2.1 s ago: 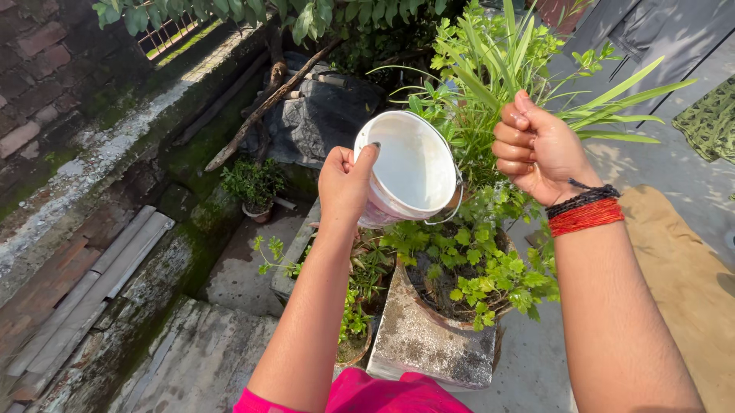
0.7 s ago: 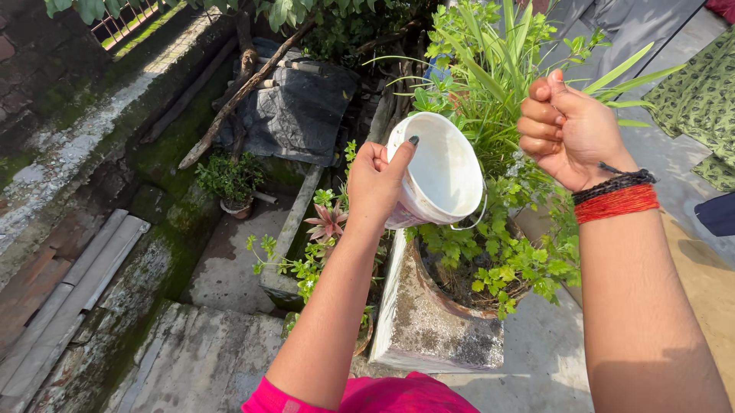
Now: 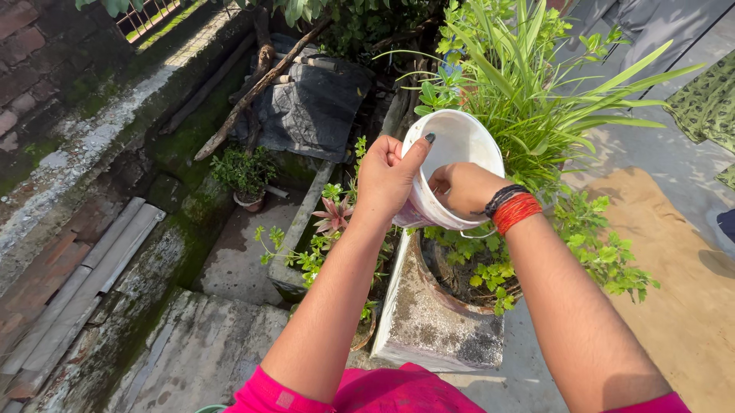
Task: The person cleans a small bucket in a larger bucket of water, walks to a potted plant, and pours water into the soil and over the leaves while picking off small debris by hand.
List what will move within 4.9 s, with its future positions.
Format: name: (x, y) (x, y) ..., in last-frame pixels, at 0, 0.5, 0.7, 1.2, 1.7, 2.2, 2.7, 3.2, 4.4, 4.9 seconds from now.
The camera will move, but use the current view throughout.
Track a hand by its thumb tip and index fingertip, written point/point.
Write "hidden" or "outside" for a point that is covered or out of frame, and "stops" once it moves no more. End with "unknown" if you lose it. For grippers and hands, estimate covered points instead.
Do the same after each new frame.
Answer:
small white plastic bucket with wire handle: (450, 170) (393, 165) (381, 163) (374, 165) (417, 173) (414, 174) (414, 159) (470, 179) (471, 169) (466, 182)
left hand: (425, 142)/(406, 160) (368, 143)/(352, 164) (351, 140)/(339, 162) (348, 139)/(334, 162) (394, 151)/(376, 168) (388, 148)/(371, 168) (387, 133)/(369, 156) (443, 147)/(422, 166) (449, 138)/(429, 157) (445, 149)/(425, 167)
right hand: (438, 196)/(432, 187) (490, 89)/(494, 119) (455, 132)/(452, 144) (465, 171)/(463, 165) (413, 202)/(407, 196) (464, 93)/(482, 126) (486, 141)/(483, 150) (437, 201)/(443, 206) (490, 184)/(482, 176) (511, 151)/(530, 182)

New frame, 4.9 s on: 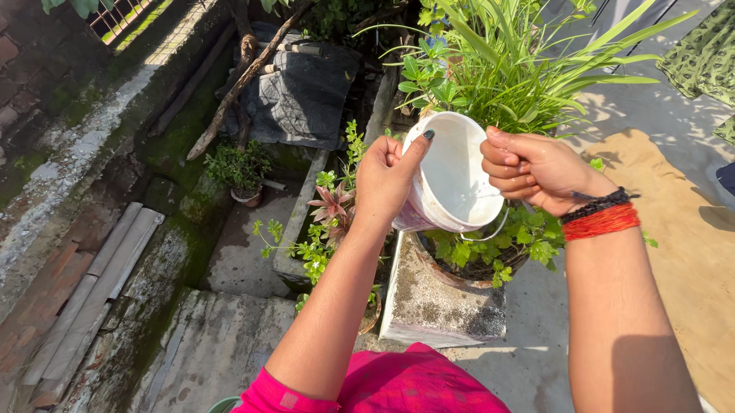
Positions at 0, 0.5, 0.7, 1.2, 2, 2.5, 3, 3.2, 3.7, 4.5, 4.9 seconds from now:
small white plastic bucket with wire handle: (450, 173) (441, 154) (452, 158) (507, 168) (466, 164) (482, 173) (490, 179) (501, 184) (519, 209) (473, 186) (572, 217)
left hand: (425, 141)/(406, 162) (412, 125)/(392, 150) (421, 126)/(402, 150) (480, 127)/(455, 148) (441, 132)/(423, 155) (450, 138)/(433, 160) (459, 144)/(439, 166) (478, 151)/(454, 171) (492, 168)/(471, 184) (442, 155)/(428, 173) (546, 183)/(522, 194)
right hand: (494, 136)/(517, 166) (530, 252)/(515, 249) (543, 263)/(526, 258) (534, 187)/(527, 170) (626, 168)/(604, 171) (626, 204)/(609, 192) (595, 213)/(593, 199) (583, 189)/(572, 173) (530, 211)/(515, 207) (604, 157)/(599, 140) (546, 240)/(543, 235)

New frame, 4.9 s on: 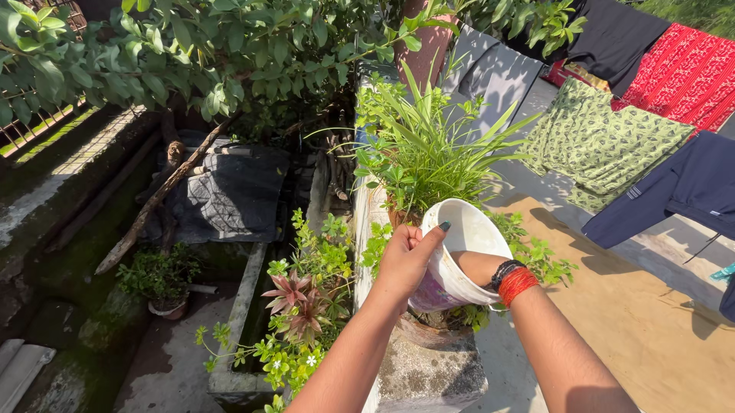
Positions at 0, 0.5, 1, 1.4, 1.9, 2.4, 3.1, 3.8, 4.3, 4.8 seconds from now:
small white plastic bucket with wire handle: (462, 255) (444, 240) (430, 236) (437, 241) (434, 234) (429, 235) (434, 237) (443, 237) (441, 235) (442, 245)
left hand: (439, 231)/(424, 243) (422, 219)/(407, 233) (406, 213)/(395, 226) (414, 221)/(398, 233) (412, 211)/(396, 225) (404, 213)/(390, 226) (414, 214)/(397, 227) (417, 212)/(406, 225) (414, 209)/(404, 223) (419, 223)/(403, 237)
right hand: (451, 280)/(449, 277) (522, 205)/(516, 222) (518, 233)/(507, 226) (435, 263)/(419, 255) (482, 180)/(485, 176) (477, 191)/(471, 200) (440, 255)/(431, 248) (510, 232)/(495, 225) (537, 252)/(523, 243) (448, 251)/(436, 241)

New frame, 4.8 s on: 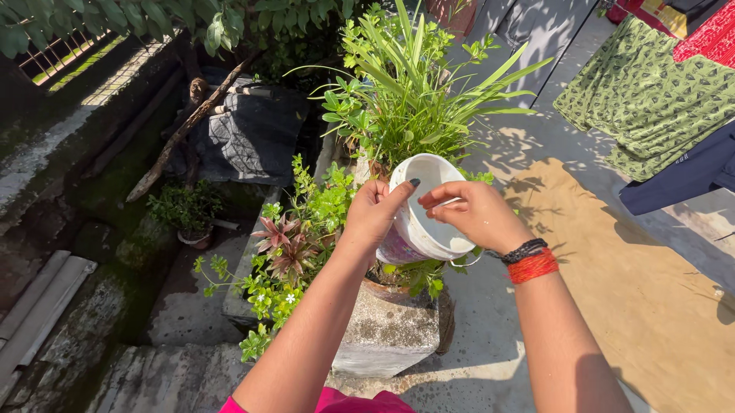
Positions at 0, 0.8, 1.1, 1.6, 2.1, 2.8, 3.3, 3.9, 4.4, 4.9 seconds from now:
small white plastic bucket with wire handle: (432, 210) (420, 210) (419, 209) (417, 214) (413, 218) (434, 223) (408, 214) (409, 211) (426, 212) (401, 204)
left hand: (407, 185)/(391, 199) (391, 188)/(377, 204) (390, 187)/(377, 203) (390, 191)/(375, 206) (393, 189)/(377, 203) (418, 190)/(398, 203) (391, 183)/(372, 197) (390, 180)/(373, 194) (407, 184)/(388, 197) (379, 178)/(364, 193)
right hand: (440, 217)/(430, 205) (519, 178)/(512, 174) (522, 177)/(516, 172) (411, 237)/(402, 235) (486, 157)/(477, 152) (438, 242)/(432, 239) (494, 140)/(483, 126) (506, 174)/(500, 167) (425, 236)/(416, 231) (469, 136)/(465, 123)

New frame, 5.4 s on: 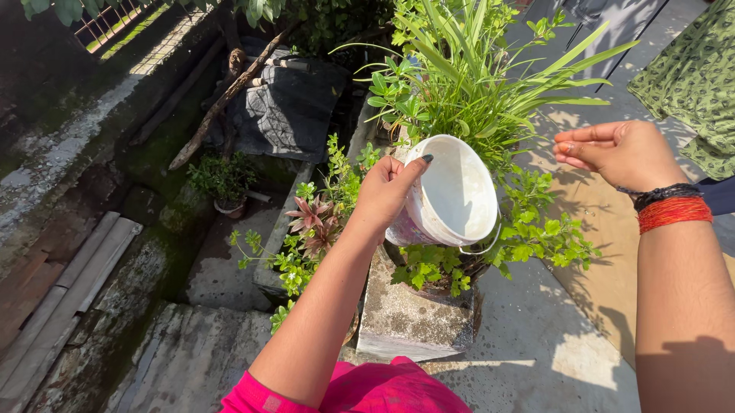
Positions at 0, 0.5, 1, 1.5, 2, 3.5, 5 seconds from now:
small white plastic bucket with wire handle: (444, 193) (448, 195) (516, 174) (576, 186) (585, 172) (566, 160) (524, 159)
left hand: (423, 160)/(405, 177) (421, 165)/(406, 182) (456, 140)/(457, 159) (481, 184)/(477, 190) (479, 169)/(492, 169) (482, 160)/(477, 172) (475, 130)/(461, 159)
right hand: (578, 136)/(569, 127) (559, 161)/(554, 148) (571, 166)/(583, 145) (621, 159)/(626, 129) (633, 150)/(643, 112) (625, 137)/(630, 108) (580, 159)/(596, 140)

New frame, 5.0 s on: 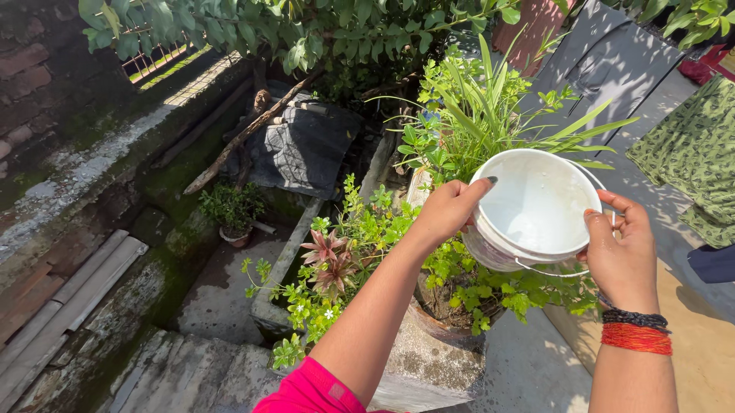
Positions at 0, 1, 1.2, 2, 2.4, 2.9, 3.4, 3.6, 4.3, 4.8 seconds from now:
small white plastic bucket with wire handle: (532, 210) (436, 202) (423, 194) (465, 193) (498, 207) (510, 260) (436, 339) (441, 339) (438, 364) (442, 357)
left hand: (487, 181)/(473, 206) (418, 167)/(398, 194) (412, 160)/(390, 188) (433, 160)/(420, 189) (451, 170)/(441, 199) (457, 226)/(457, 252) (396, 318)/(380, 338) (405, 324)/(390, 342) (409, 336)/(395, 354) (422, 343)/(406, 342)
right hand: (584, 214)/(598, 197) (555, 83)/(554, 107) (563, 83)/(551, 71) (518, 180)/(513, 175) (567, 204)/(556, 200) (584, 257)/(582, 241) (480, 340)/(485, 324) (480, 344)/(491, 333) (474, 377)/(483, 367) (465, 385)/(470, 382)

